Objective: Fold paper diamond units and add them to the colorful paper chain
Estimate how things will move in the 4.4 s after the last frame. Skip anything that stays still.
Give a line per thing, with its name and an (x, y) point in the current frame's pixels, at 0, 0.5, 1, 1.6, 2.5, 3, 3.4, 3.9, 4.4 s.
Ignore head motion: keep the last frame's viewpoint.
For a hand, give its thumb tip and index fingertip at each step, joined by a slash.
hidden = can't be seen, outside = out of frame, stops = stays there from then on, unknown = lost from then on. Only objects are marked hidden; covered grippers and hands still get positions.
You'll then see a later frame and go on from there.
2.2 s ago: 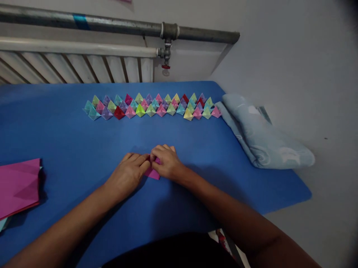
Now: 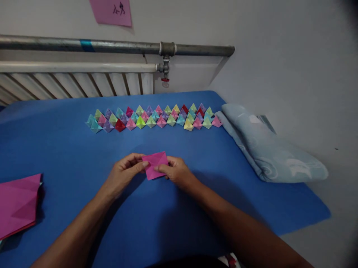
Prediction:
small folded pink paper: (156, 165) (152, 171) (151, 168) (154, 174) (155, 168) stops
left hand: (150, 162)/(149, 160) (150, 171)/(147, 173) (144, 168)/(147, 167) (148, 179)/(152, 175) (147, 169)/(146, 173) (149, 167)/(144, 171) (150, 168)/(143, 170) (149, 167)/(144, 170) (148, 178)/(156, 168)
right hand: (155, 167)/(157, 169) (153, 172)/(155, 175) (154, 166)/(153, 167) (161, 179)/(157, 175) (164, 167)/(165, 171) (164, 167)/(166, 171) (163, 167)/(166, 170) (161, 172)/(152, 174) (163, 173)/(152, 172)

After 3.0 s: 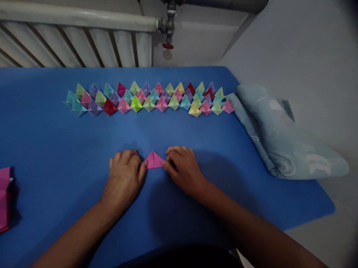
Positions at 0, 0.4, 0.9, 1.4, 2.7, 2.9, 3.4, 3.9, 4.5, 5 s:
left hand: (146, 161)/(141, 163) (147, 161)/(140, 163) (147, 161)/(141, 163) (146, 174)/(155, 162) (125, 183)/(136, 166) (130, 181)/(140, 163) (141, 181)/(148, 168) (145, 171)/(153, 159) (150, 166)/(154, 160) (156, 167)/(155, 162)
right hand: (164, 160)/(166, 164) (163, 160)/(166, 163) (161, 166)/(151, 168) (164, 167)/(150, 166) (165, 166)/(149, 164) (164, 168)/(149, 165) (166, 170)/(150, 167) (178, 176)/(162, 167) (164, 165)/(159, 160) (164, 162)/(160, 158)

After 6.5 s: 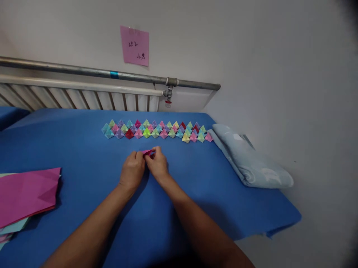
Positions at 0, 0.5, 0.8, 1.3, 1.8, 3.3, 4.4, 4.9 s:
small folded pink paper: (148, 153) (146, 154) (144, 155) (143, 154) (142, 155) (143, 158) (144, 159) (145, 162)
left hand: (141, 157)/(142, 160) (141, 155)/(142, 158) (140, 156)/(142, 156) (139, 155)/(139, 151) (138, 156)/(139, 152) (141, 160)/(140, 154) (145, 162)/(145, 157) (145, 163)/(148, 158)
right hand: (146, 155)/(149, 150) (145, 155)/(144, 150) (146, 156)/(143, 148) (144, 154)/(145, 148) (149, 156)/(143, 152) (148, 159)/(145, 157) (148, 158)/(148, 155) (151, 157)/(148, 159)

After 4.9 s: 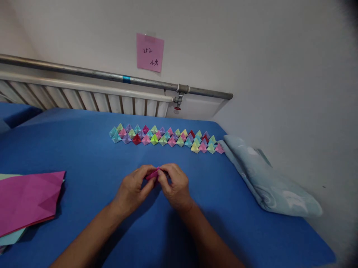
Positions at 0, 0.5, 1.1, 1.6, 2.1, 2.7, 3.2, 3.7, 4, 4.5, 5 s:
small folded pink paper: (153, 175) (154, 175) (154, 179) (154, 180) (151, 178) (155, 183) (148, 169) (149, 174) (151, 177) (150, 180) (148, 179)
left hand: (154, 176)/(157, 170) (152, 176)/(155, 170) (152, 175)/(153, 171) (153, 176)/(155, 174) (151, 173)/(150, 170) (152, 177)/(153, 171) (147, 163)/(143, 161) (152, 169)/(151, 174) (151, 170)/(150, 181) (152, 172)/(149, 180) (149, 169)/(148, 177)
right hand: (161, 170)/(157, 172) (164, 166)/(159, 172) (161, 172)/(157, 171) (160, 173)/(157, 175) (164, 166)/(162, 167) (159, 173)/(156, 178) (156, 176)/(155, 163) (154, 172)/(157, 177) (154, 172)/(156, 177) (153, 175)/(156, 180) (149, 176)/(152, 182)

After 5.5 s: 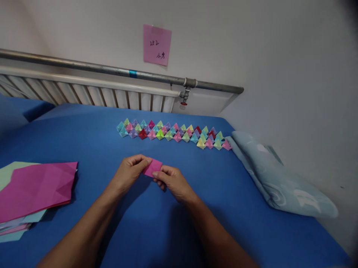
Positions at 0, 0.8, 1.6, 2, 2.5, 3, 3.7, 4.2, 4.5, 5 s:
small folded pink paper: (153, 168) (149, 166) (150, 165) (154, 171) (151, 169) (151, 172) (156, 168) (161, 170) (161, 170) (160, 176)
left hand: (153, 159)/(152, 166) (150, 156)/(146, 165) (150, 156)/(145, 166) (153, 159)/(148, 169) (153, 158)/(146, 168) (154, 161)/(148, 169) (156, 161)/(152, 170) (159, 168)/(154, 174) (157, 166)/(154, 173) (157, 170)/(153, 175)
right hand: (152, 172)/(156, 178) (154, 174)/(157, 178) (150, 174)/(154, 178) (150, 171)/(152, 176) (149, 175)/(151, 178) (154, 168)/(153, 172) (160, 164)/(160, 170) (165, 161)/(164, 164) (164, 161)/(163, 162) (161, 164)/(161, 170)

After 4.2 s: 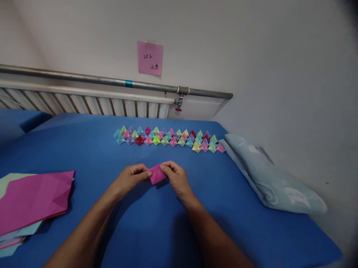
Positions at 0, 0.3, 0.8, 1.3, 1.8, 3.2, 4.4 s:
small folded pink paper: (157, 174) (157, 175) (156, 181) (152, 192) stops
left hand: (154, 172)/(150, 178) (153, 170)/(150, 178) (153, 175)/(149, 180) (148, 189)/(142, 190) (147, 192)/(151, 193) (149, 191)/(150, 192) (151, 184)/(147, 188)
right hand: (161, 165)/(160, 169) (160, 165)/(158, 167) (157, 168)/(157, 174) (151, 181)/(154, 183) (159, 186)/(155, 187) (158, 194)/(154, 193) (160, 186)/(160, 190)

